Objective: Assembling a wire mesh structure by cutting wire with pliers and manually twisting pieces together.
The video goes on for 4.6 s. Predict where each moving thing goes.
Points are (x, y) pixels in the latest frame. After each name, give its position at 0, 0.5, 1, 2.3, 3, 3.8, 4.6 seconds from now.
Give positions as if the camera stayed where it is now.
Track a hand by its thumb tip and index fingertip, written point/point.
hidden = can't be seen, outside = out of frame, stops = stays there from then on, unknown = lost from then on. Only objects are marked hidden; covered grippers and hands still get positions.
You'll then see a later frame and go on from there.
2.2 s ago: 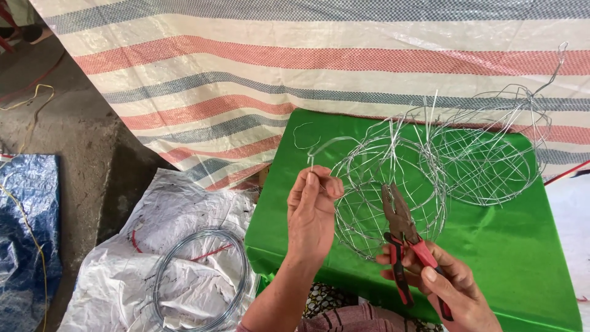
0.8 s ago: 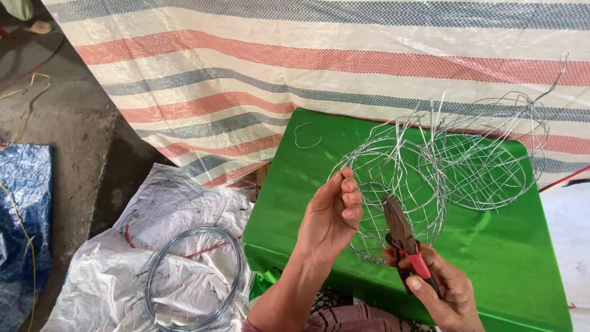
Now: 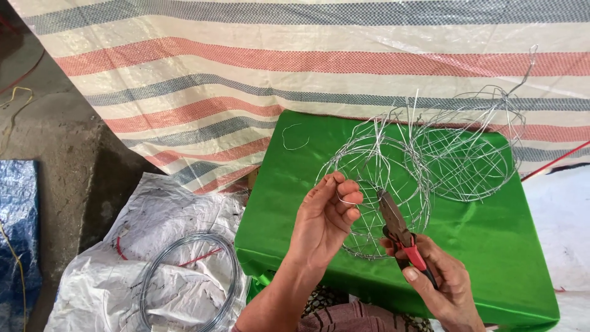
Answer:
red and black pliers: (402, 240) (406, 242) (431, 248) (424, 223) (429, 218) stops
short curved wire piece: (356, 184) (360, 189) (353, 189) (365, 145) (385, 139) (387, 129) (385, 130)
left hand: (331, 180)/(342, 179) (341, 183)/(352, 187) (331, 171)/(345, 171) (341, 152)/(342, 159) (354, 154)/(360, 151) (358, 140)/(367, 137) (361, 145)/(364, 145)
right hand: (405, 270)/(393, 252) (408, 272)/(403, 263) (434, 282)/(425, 264) (420, 237)/(431, 233) (437, 168)/(427, 152) (412, 156)/(415, 140) (412, 150)/(416, 134)

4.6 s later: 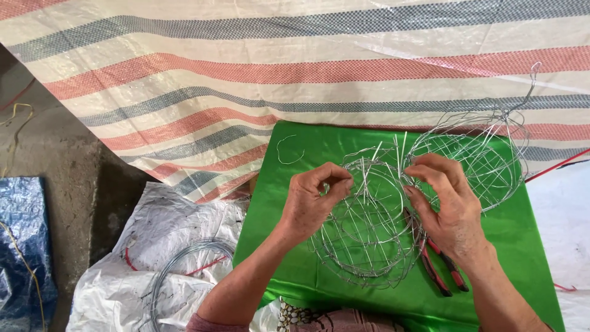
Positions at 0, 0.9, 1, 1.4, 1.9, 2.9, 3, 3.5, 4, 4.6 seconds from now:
short curved wire piece: (375, 167) (370, 175) (371, 175) (366, 172) (365, 179) (378, 204) (377, 205) stops
left hand: (351, 184)/(354, 185) (339, 181)/(343, 182) (341, 183)/(343, 184) (338, 183)/(341, 184) (340, 188)/(342, 188) (353, 204)/(359, 189) (356, 216)/(359, 184) (367, 210)/(354, 187) (373, 221)/(360, 186) (364, 211)/(353, 183)
right hand: (406, 187)/(408, 172) (408, 201)/(404, 189) (413, 201)/(404, 187) (407, 201)/(394, 186) (404, 202)/(390, 178) (412, 198)/(390, 188) (411, 196)/(392, 187) (414, 191)/(394, 183) (411, 198)/(393, 179) (406, 198)/(389, 177)

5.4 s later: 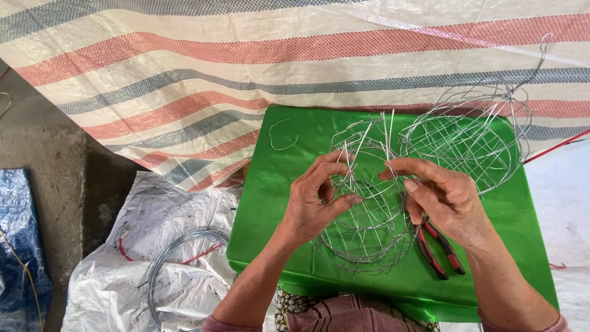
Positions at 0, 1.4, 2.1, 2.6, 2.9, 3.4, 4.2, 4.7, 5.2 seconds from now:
red and black pliers: (427, 232) (427, 232) (427, 232) (427, 232) (427, 232) (427, 232) (458, 224) (499, 225) (462, 214)
open-topped wire mesh basket: (364, 199) (363, 205) (362, 203) (363, 200) (363, 201) (367, 199) (377, 205) (379, 204) (372, 204)
left hand: (360, 196)/(348, 177) (361, 202)/(346, 186) (360, 200)/(341, 189) (360, 198)/(343, 187) (361, 198)/(341, 186) (362, 199)/(344, 188) stops
right hand: (407, 187)/(391, 163) (371, 208)/(392, 186) (372, 202)/(393, 186) (373, 202)/(389, 177) (376, 200)/(390, 169) (449, 227)/(458, 205) (454, 235)/(449, 221) (495, 253)/(466, 230) (462, 249)/(466, 221)

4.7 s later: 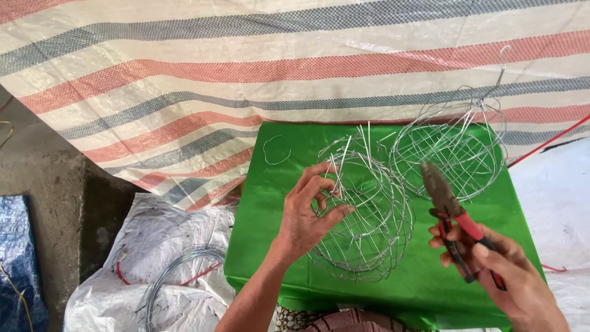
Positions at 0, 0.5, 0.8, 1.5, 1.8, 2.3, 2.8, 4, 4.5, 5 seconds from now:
red and black pliers: (450, 214) (425, 204) (422, 200) (433, 199) (433, 199) (423, 194) (450, 213) (435, 245) stops
open-topped wire mesh basket: (361, 208) (355, 209) (349, 209) (359, 209) (358, 210) (348, 210) (347, 212) (357, 215) (349, 215) (349, 215)
right hand: (475, 252)/(449, 231) (441, 248)/(443, 220) (442, 240)/(445, 208) (446, 246)/(448, 212) (444, 243)/(443, 210) (443, 232)/(445, 202) (463, 252)/(475, 222) (392, 182)/(396, 161) (377, 167)/(376, 165) (378, 170)/(373, 165)

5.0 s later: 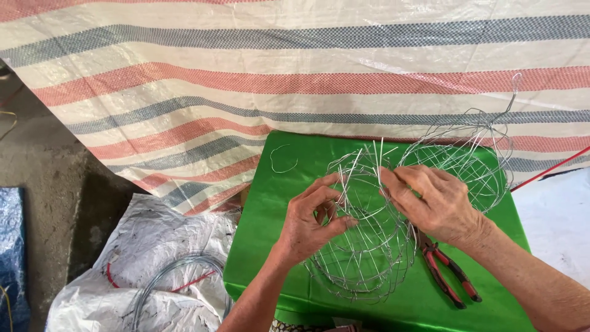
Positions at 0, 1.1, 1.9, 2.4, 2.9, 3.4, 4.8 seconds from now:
open-topped wire mesh basket: (360, 226) (358, 226) (365, 231) (374, 233) (370, 231) (368, 228) (360, 223)
right hand: (390, 183)/(385, 178) (389, 185)/(383, 184) (377, 190)/(378, 192) (384, 187)/(380, 186) (382, 191)/(374, 184) (395, 196)/(391, 187) (364, 184)/(370, 175)

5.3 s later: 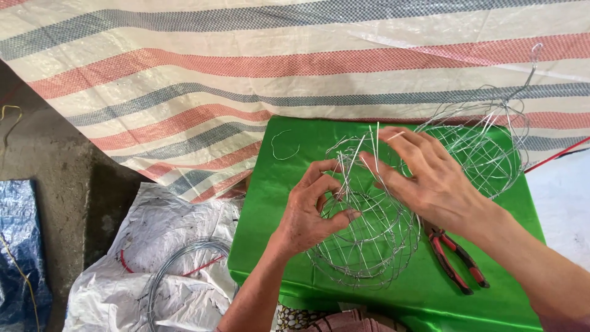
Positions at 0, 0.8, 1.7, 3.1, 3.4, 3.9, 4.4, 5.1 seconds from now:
short curved wire piece: (368, 210) (362, 215) (366, 211) (364, 206) (365, 206) (368, 205) (366, 193) (359, 203)
left hand: (358, 212)/(338, 200) (353, 216)/(339, 195) (357, 214)/(343, 190) (353, 208)/(339, 192) (354, 206)/(338, 192) (355, 204)/(341, 194) (352, 190)/(339, 179) (344, 210)/(340, 171)
right hand: (383, 174)/(367, 156) (383, 175)/(362, 156) (384, 175)/(378, 138) (392, 177)/(379, 170) (397, 183)/(382, 170) (401, 197)/(396, 177) (378, 186)/(386, 165) (373, 199)/(384, 186)

